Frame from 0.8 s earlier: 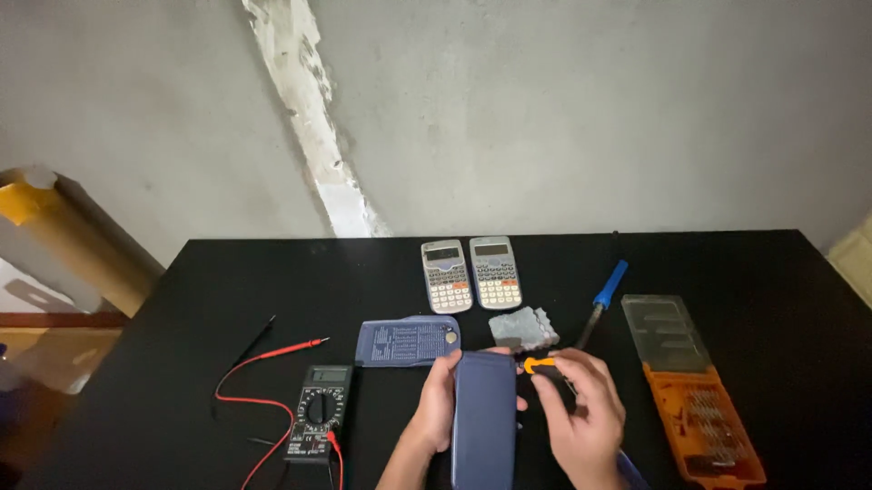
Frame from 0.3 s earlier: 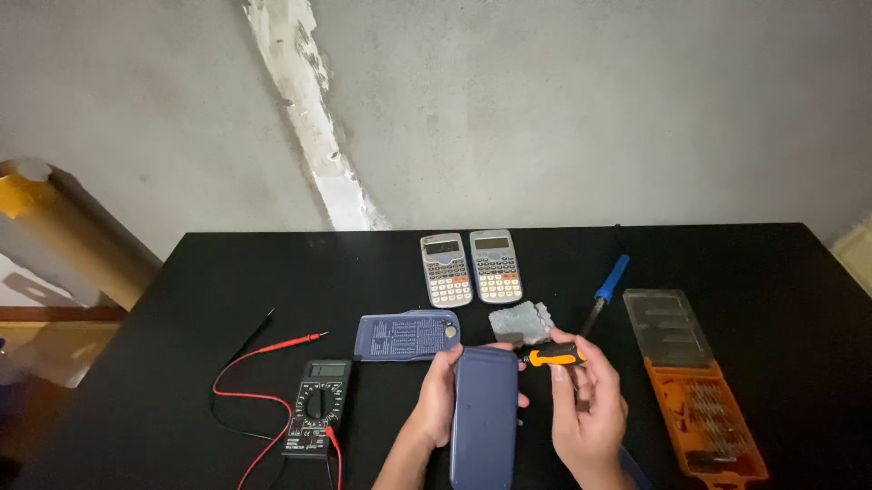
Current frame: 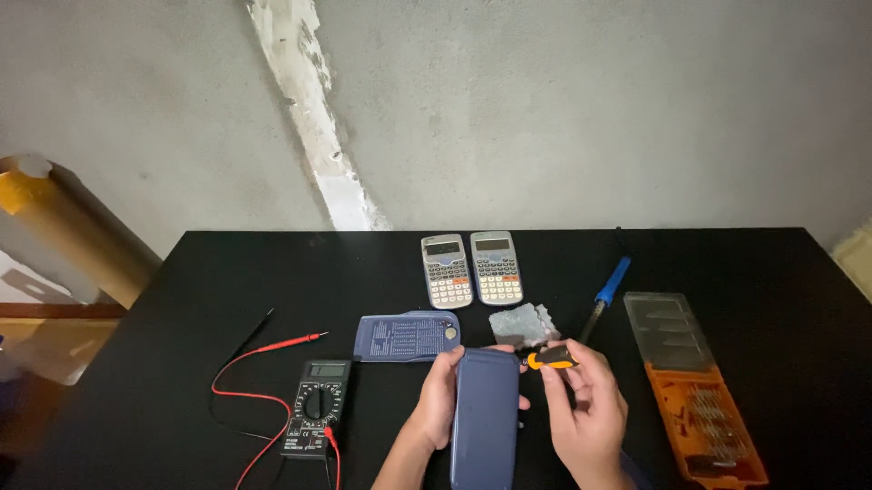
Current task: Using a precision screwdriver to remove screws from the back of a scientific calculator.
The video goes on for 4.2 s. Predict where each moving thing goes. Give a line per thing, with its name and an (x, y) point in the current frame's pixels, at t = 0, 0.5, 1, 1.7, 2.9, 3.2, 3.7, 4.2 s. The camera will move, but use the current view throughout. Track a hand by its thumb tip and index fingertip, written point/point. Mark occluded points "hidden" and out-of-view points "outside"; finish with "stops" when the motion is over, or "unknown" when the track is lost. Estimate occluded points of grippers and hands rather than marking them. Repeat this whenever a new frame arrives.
blue-backed scientific calculator: (485, 421) (493, 425) (490, 427) (492, 431) (474, 438) (477, 438) (474, 431) (474, 430)
orange and black precision screwdriver: (549, 358) (560, 361) (574, 376) (543, 374) (561, 389) (562, 377) (578, 382) (576, 339)
left hand: (460, 350)/(514, 349) (461, 353)/(518, 350) (462, 353)/(519, 350) (470, 355)/(523, 359) (473, 358)/(526, 366) (473, 359)/(525, 365) (456, 352)/(512, 348) (453, 349)/(510, 346)
right hand: (544, 375)/(570, 344) (539, 379)/(581, 337) (542, 382)/(542, 367) (528, 379)/(529, 374) (535, 389)/(524, 384) (535, 387)/(527, 374) (574, 387)/(582, 348) (570, 352)/(575, 337)

